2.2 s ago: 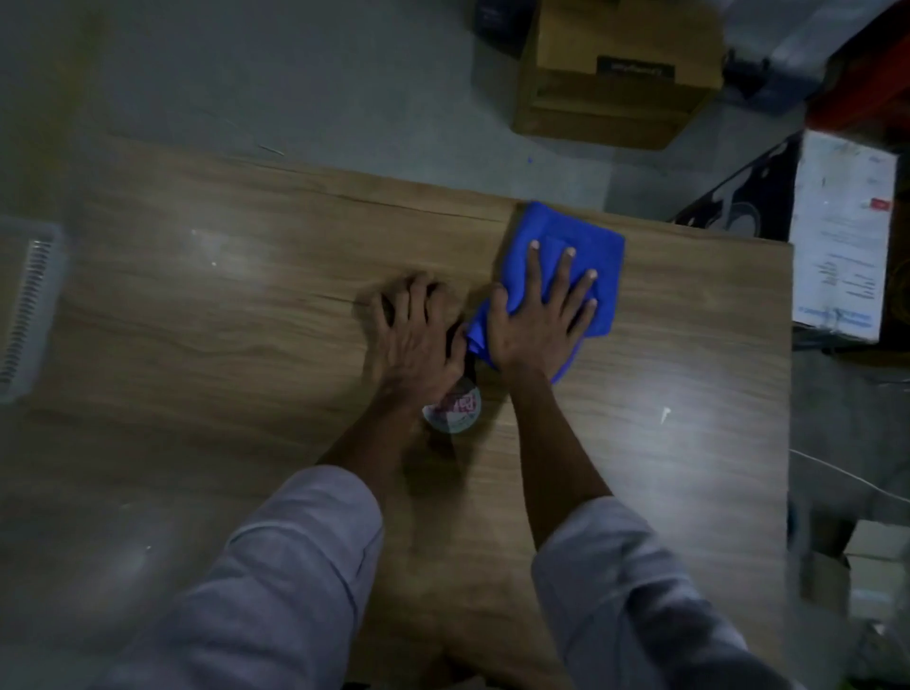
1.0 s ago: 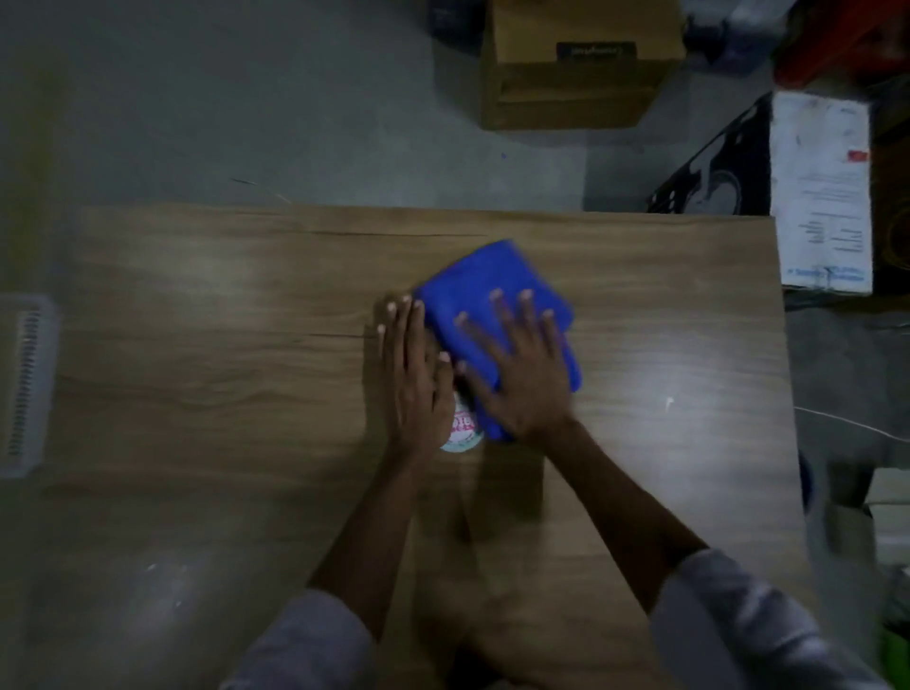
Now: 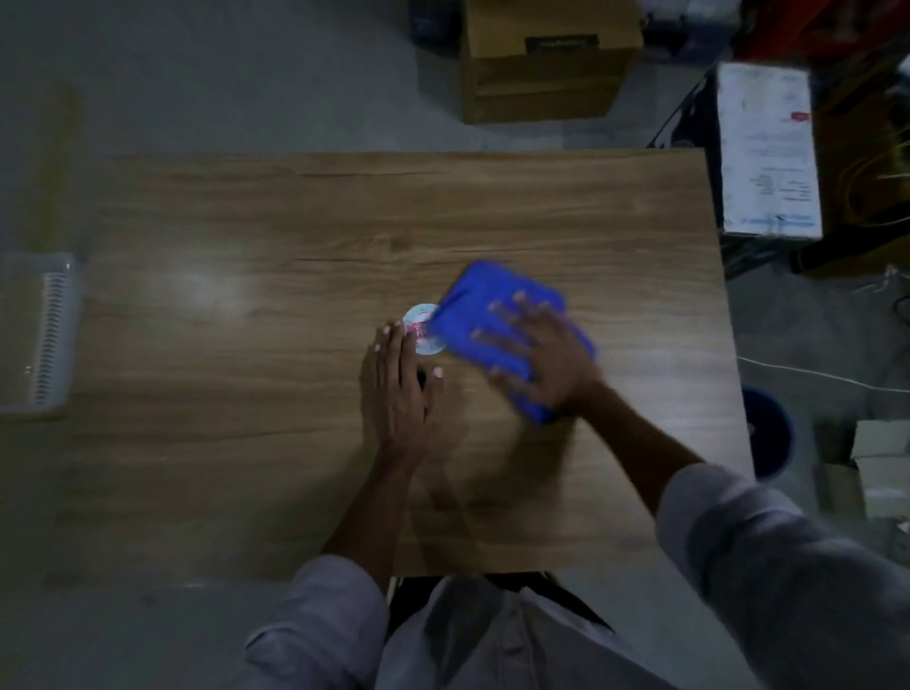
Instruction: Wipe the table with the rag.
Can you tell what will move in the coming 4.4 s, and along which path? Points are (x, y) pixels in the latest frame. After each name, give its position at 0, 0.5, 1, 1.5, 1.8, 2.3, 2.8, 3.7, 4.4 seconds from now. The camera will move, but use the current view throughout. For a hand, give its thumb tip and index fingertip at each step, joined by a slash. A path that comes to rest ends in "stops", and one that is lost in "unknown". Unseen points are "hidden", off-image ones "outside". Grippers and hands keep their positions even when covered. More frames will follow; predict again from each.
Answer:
blue rag: (512, 336) (561, 339) (582, 407) (494, 514) (514, 567) (493, 562) (623, 222) (491, 224) (484, 316)
left hand: (431, 365)/(407, 332) (450, 406)/(419, 370) (476, 475)/(441, 429) (456, 573)/(418, 516) (450, 646)/(439, 571) (469, 589)/(480, 519) (553, 242)/(563, 210) (481, 256)/(466, 208) (454, 360)/(457, 302)
right hand: (494, 367)/(487, 322) (534, 365)/(538, 318) (540, 421)/(563, 377) (462, 544)/(464, 491) (529, 587)/(519, 538) (493, 569)/(474, 540) (584, 271)/(603, 217) (497, 250)/(497, 214) (490, 358)/(489, 313)

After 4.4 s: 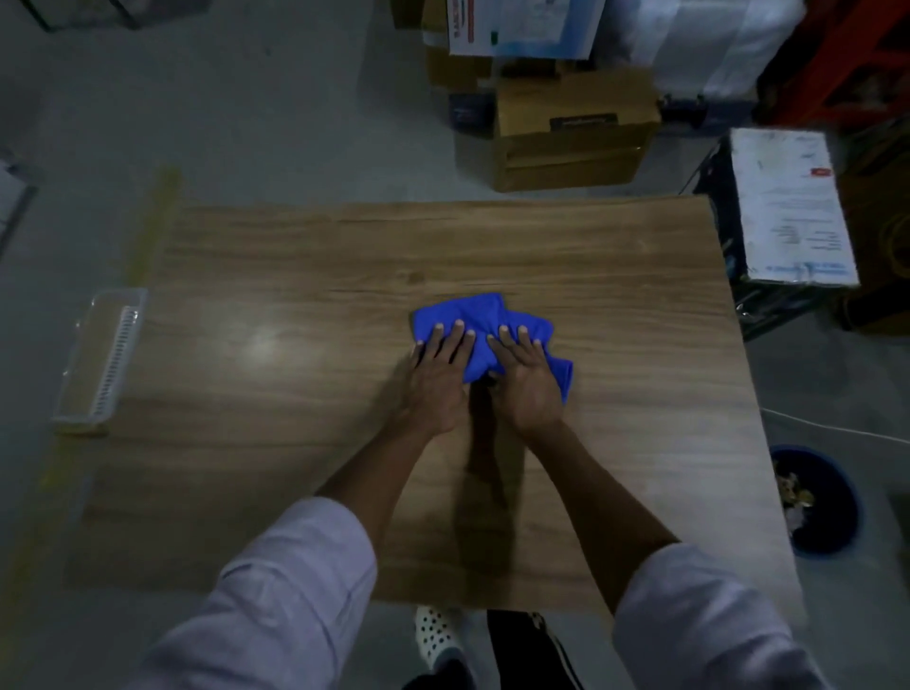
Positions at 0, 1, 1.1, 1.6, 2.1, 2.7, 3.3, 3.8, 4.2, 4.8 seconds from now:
blue rag: (491, 341) (490, 488) (490, 546) (502, 577) (427, 651) (436, 549) (355, 549) (427, 520) (444, 496) (442, 455)
left hand: (461, 383)/(465, 327) (449, 537)/(463, 479) (435, 600)/(457, 542) (432, 613)/(459, 548) (378, 653)/(365, 577) (349, 550)/(337, 507) (302, 535)/(299, 489) (279, 516)/(274, 470) (245, 505)/(236, 466) (244, 503)/(240, 464)
right hand: (496, 382)/(496, 339) (496, 555)/(494, 498) (500, 621)/(488, 560) (508, 638)/(498, 564) (492, 678)/(481, 615) (410, 567)/(413, 515) (303, 557)/(329, 501) (388, 499)/(432, 465) (407, 482)/(437, 438) (401, 437)/(440, 401)

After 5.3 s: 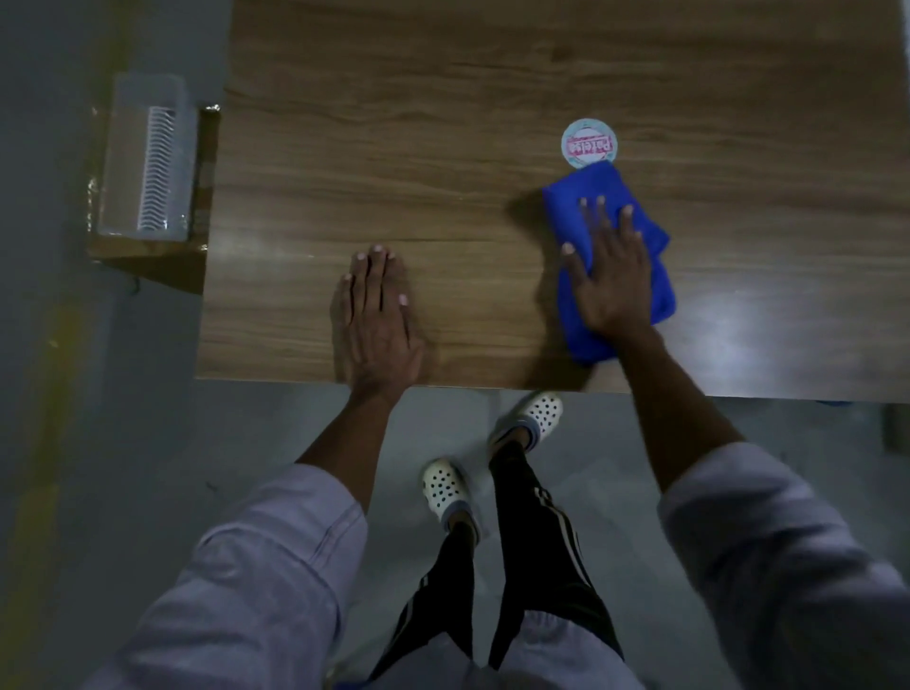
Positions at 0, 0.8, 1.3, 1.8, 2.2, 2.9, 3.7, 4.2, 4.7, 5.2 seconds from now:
blue rag: (609, 260) (539, 284) (668, 263) (659, 134) (571, 72) (605, 22) (510, 16) (500, 39) (537, 94) (582, 21)
left hand: (395, 297)/(383, 257) (397, 296)/(382, 258) (395, 296)/(381, 256) (448, 138)/(430, 101) (452, 112)/(433, 74) (457, 113)/(433, 70) (456, 120)/(433, 73) (457, 112)/(435, 72) (505, 141)/(528, 46) (538, 74)/(549, 1)
right hand: (566, 247)/(588, 203) (504, 263)/(535, 229) (648, 231)/(694, 211) (625, 117)/(656, 83) (538, 71)/(545, 29) outside (479, 16)/outside (460, 51)/(459, 11) (549, 108)/(539, 76) (571, 68)/(597, 34)

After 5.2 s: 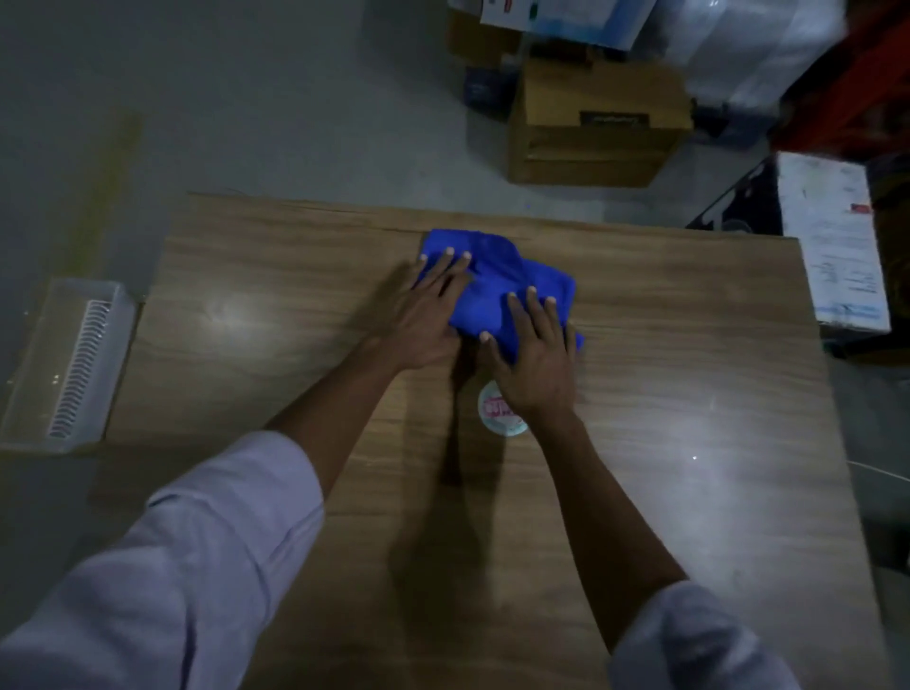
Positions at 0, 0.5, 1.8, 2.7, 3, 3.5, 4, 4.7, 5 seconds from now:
blue rag: (498, 292) (453, 258) (454, 473) (437, 524) (417, 675) (380, 625) outside (373, 651) (366, 684)
left hand: (457, 332)/(468, 268) (443, 311)/(429, 248) (399, 532)/(413, 464) (394, 595)/(397, 519) outside outside/(364, 634) outside outside/(250, 649) outside/(256, 651)
right hand: (486, 338)/(514, 300) (455, 291)/(452, 253) (438, 529)/(442, 478) (427, 580)/(429, 523) outside outside/(394, 626) outside outside/(399, 640) outside

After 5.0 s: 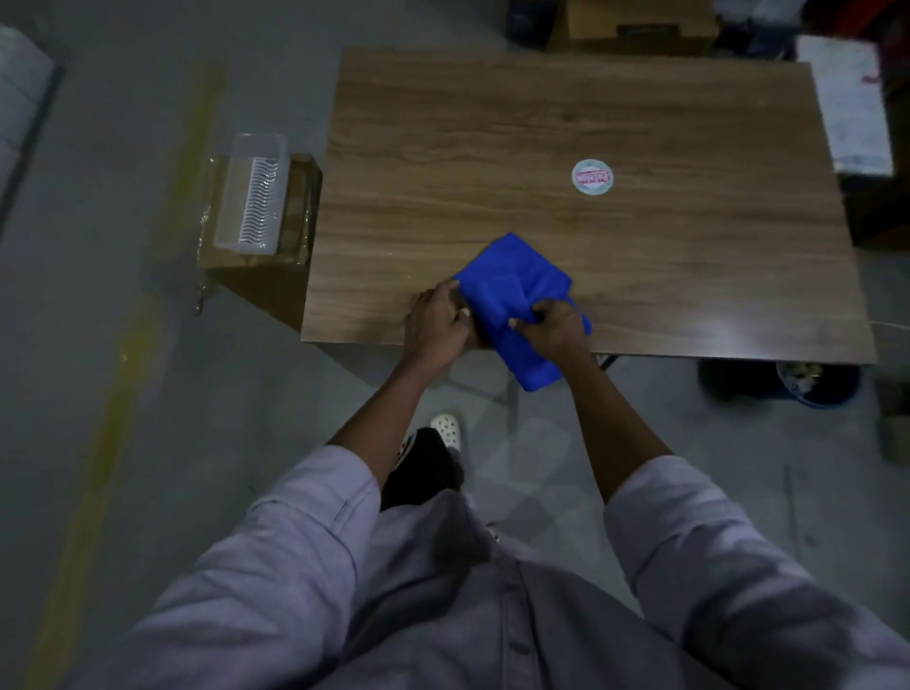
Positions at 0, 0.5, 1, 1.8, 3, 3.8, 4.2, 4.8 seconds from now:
blue rag: (522, 306) (526, 255) (534, 277) (543, 249) (497, 309) (526, 339) (563, 291) (564, 239)
left hand: (463, 311)/(455, 282) (501, 265)/(513, 244) (499, 300)/(501, 263) (515, 227)/(520, 200) (405, 312)/(406, 282) (403, 335)/(399, 289) (426, 283)/(424, 260) (410, 188)/(400, 184)
right hand: (513, 323)/(538, 330) (557, 251)/(572, 240) (525, 329)/(564, 300) (544, 238)/(554, 225) (456, 317)/(461, 281) (489, 320)/(530, 298) (541, 265)/(573, 250) (548, 206)/(583, 204)

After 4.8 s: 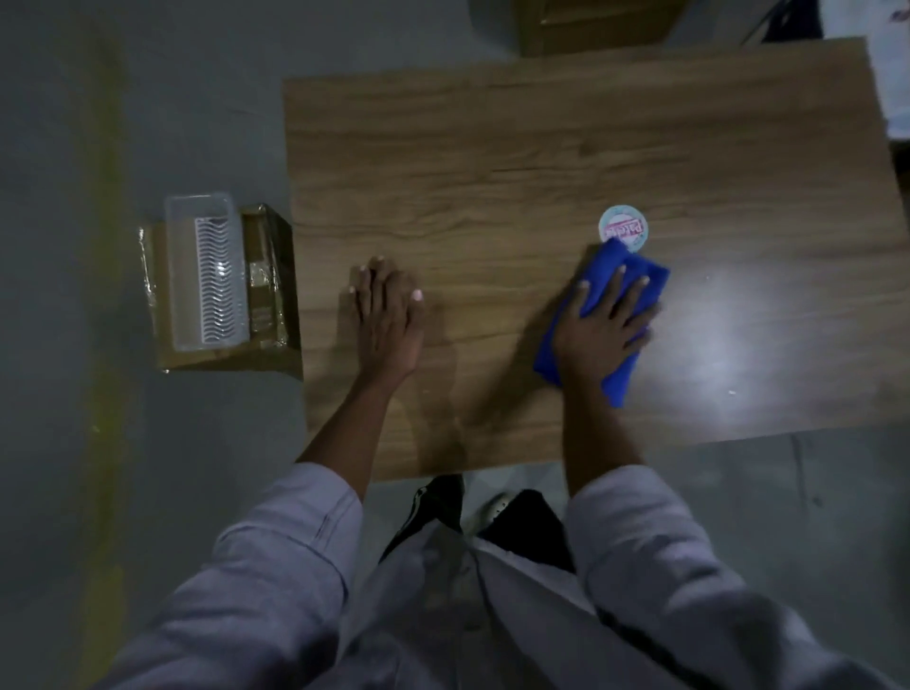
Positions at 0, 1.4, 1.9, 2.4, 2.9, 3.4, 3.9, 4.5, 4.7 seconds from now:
blue rag: (604, 323) (440, 121) (511, 100) (498, 218) (576, 310) (495, 332) (603, 390) (564, 495) (642, 465)
left hand: (414, 292)/(396, 272) (440, 191)/(408, 153) (430, 176)/(423, 163) (480, 255)/(465, 198) (455, 421)/(435, 380) (459, 443)/(434, 393) (406, 493)/(413, 455) (440, 500)/(448, 501) (451, 504)/(467, 495)
right hand: (582, 288)/(622, 275) (406, 123)/(412, 87) (478, 90)/(482, 60) (482, 241)/(459, 211) (559, 316)/(545, 280) (459, 355)/(448, 324) (616, 378)/(606, 370) (581, 468)/(577, 495) (647, 451)/(655, 434)

